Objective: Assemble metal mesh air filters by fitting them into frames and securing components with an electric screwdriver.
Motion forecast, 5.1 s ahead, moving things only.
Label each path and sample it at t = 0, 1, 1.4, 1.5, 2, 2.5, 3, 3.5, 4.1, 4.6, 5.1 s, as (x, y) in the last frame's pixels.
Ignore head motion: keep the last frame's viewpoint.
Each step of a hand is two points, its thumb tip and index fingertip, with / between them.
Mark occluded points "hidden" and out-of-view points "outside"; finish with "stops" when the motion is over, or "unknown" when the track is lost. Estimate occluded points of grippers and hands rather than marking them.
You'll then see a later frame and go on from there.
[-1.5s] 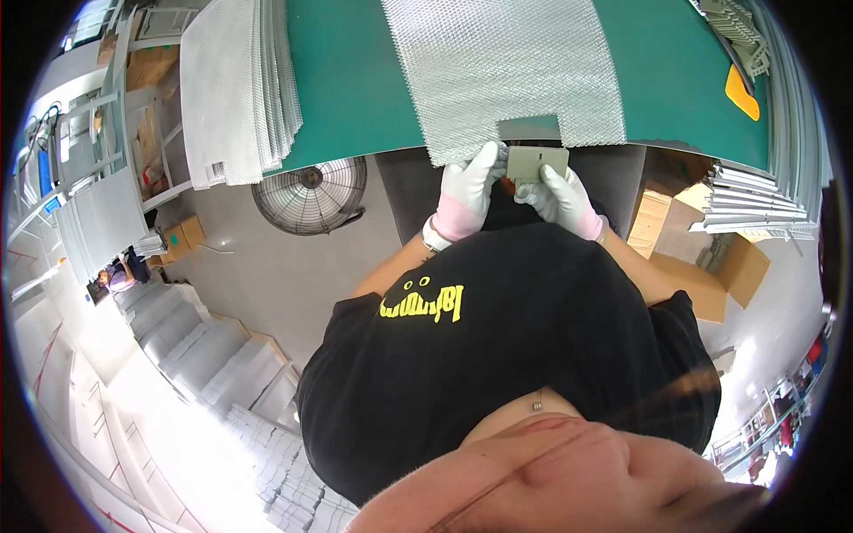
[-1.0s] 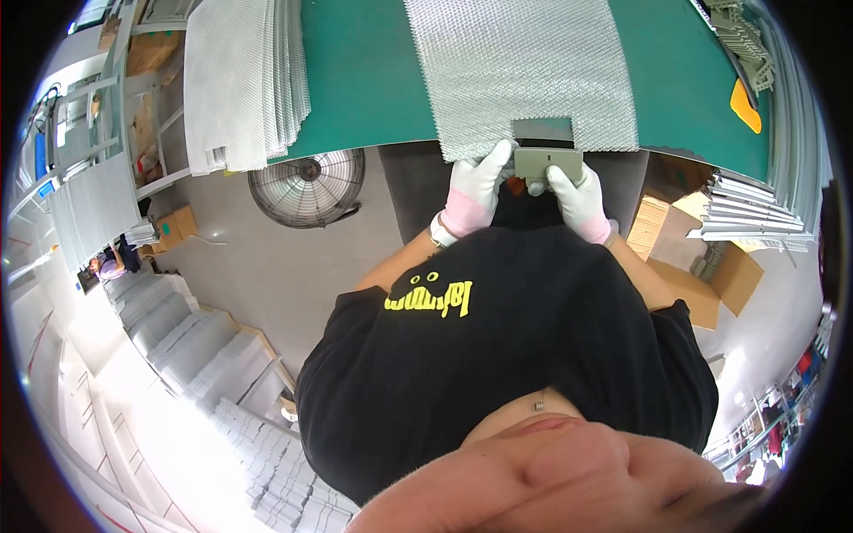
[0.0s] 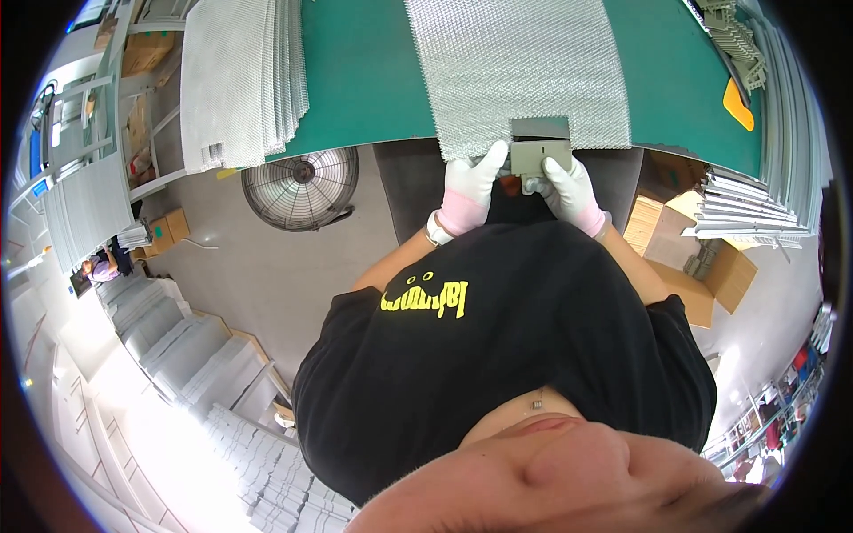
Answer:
silver metal mesh sheet: (520, 67) (514, 62) (515, 58) (511, 58) (530, 84) (537, 88) (541, 93) (542, 94) (565, 76) (556, 57) (581, 24)
gray-green plastic latch: (540, 157) (534, 156) (543, 153) (544, 153) (596, 173) (592, 180) (595, 184) (590, 184) (600, 176) (569, 157) (607, 144)
left hand: (498, 146)/(510, 146) (513, 150)/(529, 152) (542, 198)/(547, 179) (556, 125)/(571, 87) (592, 143)/(606, 98) (590, 154)/(607, 111) (592, 160)/(609, 119) (586, 158)/(609, 125) (533, 94)/(549, 50) (478, 25)/outside (538, 116)/(556, 78)
right hand: (547, 157)/(526, 152) (577, 148)/(567, 146) (544, 157)/(515, 165) (551, 145)/(527, 146) (605, 155)/(593, 149) (600, 152)/(590, 151) (615, 161)/(595, 165) (606, 157)/(593, 159) (560, 239)/(545, 222) (631, 105)/(653, 82) (688, 220)/(683, 228)

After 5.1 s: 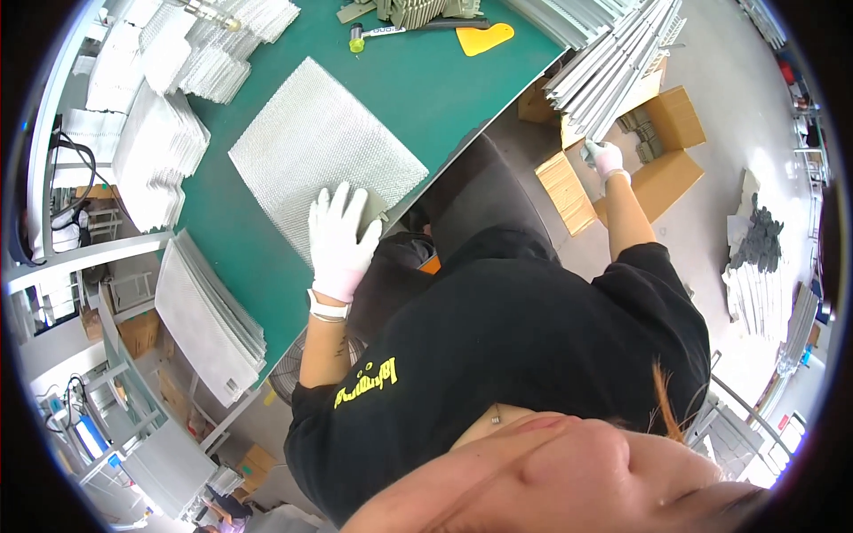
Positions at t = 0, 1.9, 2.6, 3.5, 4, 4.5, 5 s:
silver metal mesh sheet: (327, 157) (285, 234) (285, 234) (285, 234) (256, 237) (226, 313) (146, 491)
gray-green plastic latch: (380, 223) (318, 287) (318, 287) (318, 287) (290, 269) (266, 375) (246, 513)
bendable aluminum filter frame: hidden (502, 185) (452, 186) (446, 183) (438, 178) (458, 192) (424, 272)
left hand: (376, 226)/(360, 194) (340, 311)/(356, 294) (375, 185)/(390, 162) (373, 133)/(383, 118) (267, 248)/(271, 232) (285, 267)/(237, 254) (274, 395)/(251, 376)
right hand: (586, 137)/(592, 145) (502, 15)/(485, 11) (444, 190)/(430, 156) (379, 136)/(370, 120) (360, 139)/(363, 141) (388, 124)/(365, 111) (354, 232)/(312, 204)

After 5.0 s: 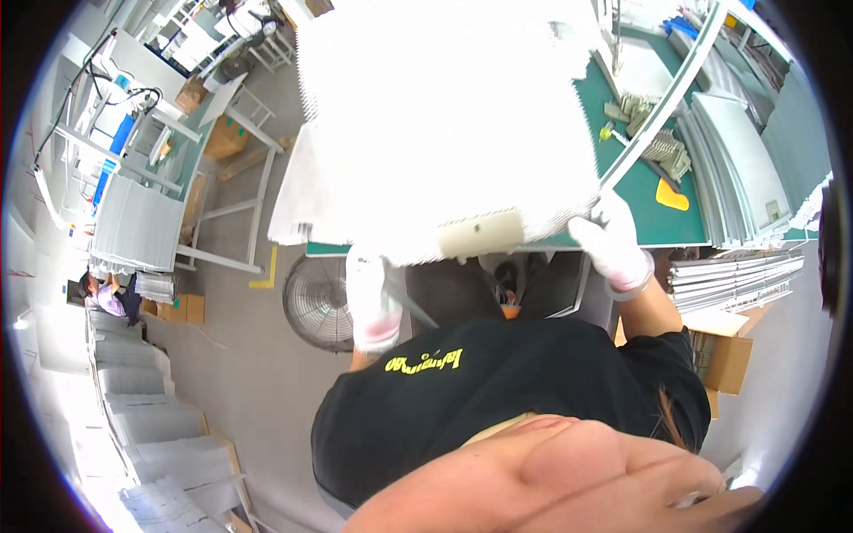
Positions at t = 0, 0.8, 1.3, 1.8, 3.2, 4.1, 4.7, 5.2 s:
silver metal mesh sheet: (446, 113) (477, 2) (479, 9) (468, 16) (475, 105) (518, 206) (525, 207) (514, 160)
gray-green plastic latch: (480, 233) (483, 92) (479, 89) (483, 82) (469, 110) (503, 165) (503, 159) (503, 154)
bendable aluminum filter frame: (584, 273) (499, 207) (495, 204) (497, 201) (498, 168) (528, 281) (535, 280) (517, 197)
left hand: (376, 258)/(370, 230) (407, 128)/(393, 112) (403, 126)/(397, 111) (419, 135)/(404, 155) (397, 155)/(381, 126) (439, 238)/(458, 228) (518, 219)/(526, 211) (405, 231)/(419, 236)
right hand: (567, 218)/(561, 183) (590, 106)/(594, 103) (594, 112)/(595, 102) (581, 117)/(594, 131) (605, 110)/(596, 101) (650, 319)/(634, 275) (651, 286)/(650, 264) (612, 204)/(623, 206)

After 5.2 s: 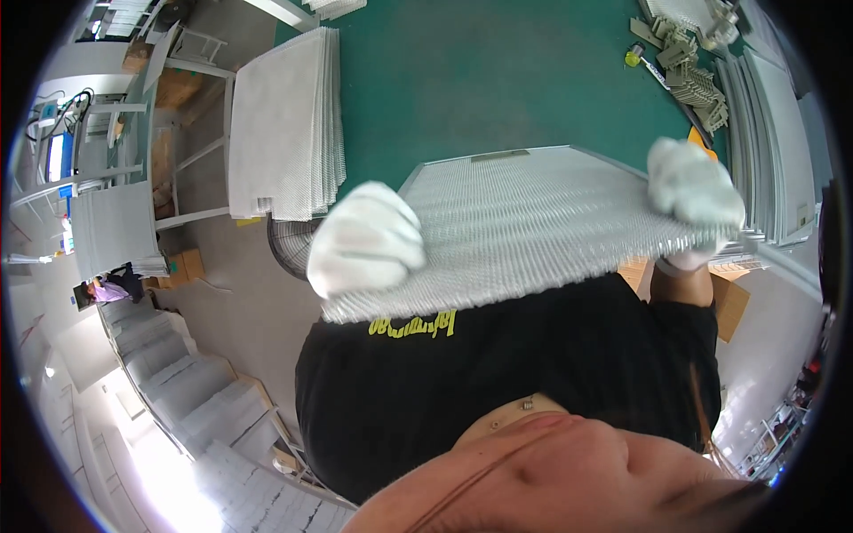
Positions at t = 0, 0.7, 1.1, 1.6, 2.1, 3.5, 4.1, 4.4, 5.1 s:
silver metal mesh sheet: (520, 220) (513, 255) (515, 253) (513, 235) (496, 121) (484, 123) (457, 145) (450, 135) (440, 123)
gray-green plastic latch: (500, 156) (494, 160) (498, 158) (496, 155) hidden (484, 181) (458, 196) (449, 194) (449, 188)
bendable aluminum filter frame: (520, 220) (513, 255) (515, 253) (513, 235) (498, 132) (484, 115) (454, 132) (447, 126) (437, 115)
left hand: (364, 286)/(386, 265) (419, 182)/(429, 169) (426, 173)/(432, 166) (426, 169)/(427, 161) (345, 134)/(342, 112) (356, 108)/(348, 86) (367, 101)/(272, 83) (379, 85)/(287, 66) (341, 74)/(296, 58)
right hand: (651, 246)/(660, 225) (335, 355)/(371, 315) (295, 379)/(318, 345) (671, 251)/(662, 226) (688, 109)/(654, 74) (664, 95)/(613, 46) (543, 92)/(475, 65) (502, 86)/(428, 43) (512, 62)/(441, 41)

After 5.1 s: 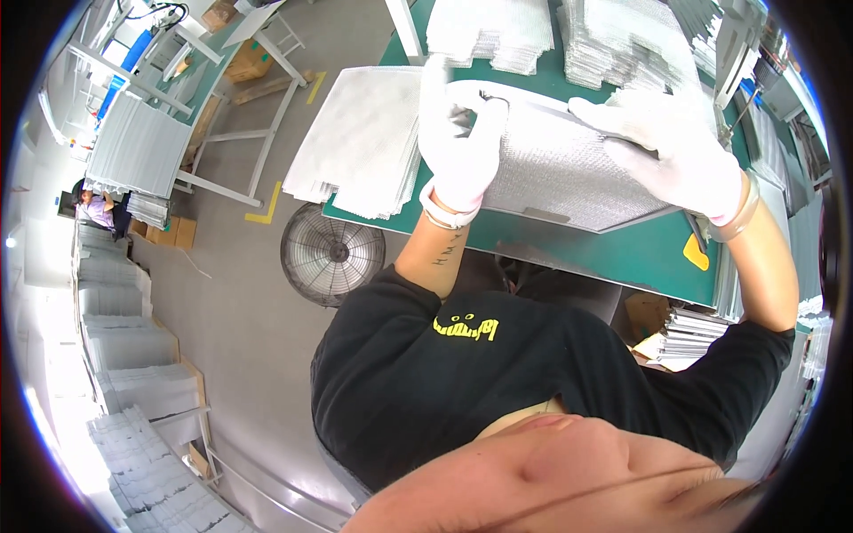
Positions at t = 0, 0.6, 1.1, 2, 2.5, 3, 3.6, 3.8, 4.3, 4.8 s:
silver metal mesh sheet: (557, 167) (557, 185) (542, 295) (550, 291) (552, 291) (556, 275) (543, 281) (541, 272) (547, 266) (572, 234)
bendable aluminum filter frame: (557, 160) (557, 181) (542, 295) (550, 291) (552, 291) (556, 275) (543, 281) (541, 272) (547, 266) (570, 239)
yellow plastic scraper: (696, 253) (696, 253) (696, 253) (696, 253) (691, 251) (646, 195) (487, 207) (489, 211) (516, 204) (630, 207)
left hand: (489, 103)/(466, 73) (499, 164)/(498, 139) (409, 387)/(452, 352) (365, 327)/(423, 288) (374, 321)/(426, 280) (426, 323)/(445, 326) (416, 359)/(434, 341) (445, 344)/(430, 344) (429, 350)/(472, 311) (429, 225)/(437, 195)
right hand: (618, 143)/(585, 113) (639, 204)/(604, 155) (596, 239)/(582, 230) (682, 279)/(695, 268) (685, 262)/(708, 263) (654, 226)/(654, 220) (496, 220)/(509, 216) (512, 224)/(510, 221) (526, 210)/(527, 207) (682, 222)/(690, 214)

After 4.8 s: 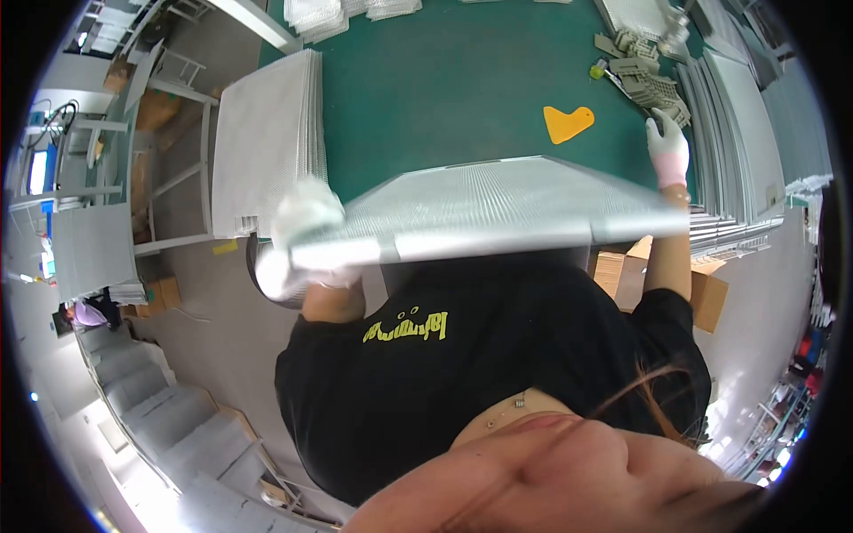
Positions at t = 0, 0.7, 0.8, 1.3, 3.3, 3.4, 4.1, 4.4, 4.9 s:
silver metal mesh sheet: (486, 207) (397, 93) (407, 83) (407, 83) (410, 78) (411, 77) (364, 99) (376, 99) (397, 100)
bendable aluminum filter frame: (486, 213) (397, 88) (408, 80) (407, 80) (410, 78) (411, 77) (364, 106) (375, 101) (397, 92)
small mallet with yellow-green head: (629, 93) (649, 113) (655, 130) (661, 112) (615, 136) stops
electric screwdriver with gray screw feeder: (677, 24) hidden hidden hidden hidden outside outside (436, 36) (608, 10)
left hand: (310, 269)/(314, 224) (522, 114)/(558, 76) (552, 107)/(555, 37) (558, 75)/(549, 13) (567, 73)/(555, 71) (563, 75)/(555, 70) (561, 84)/(551, 71) (570, 83)/(559, 76) (554, 135)/(529, 131)
right hand: (641, 117)/(647, 106) (654, 145)/(650, 129) (665, 167)/(659, 135) (694, 166)/(693, 123) unknown

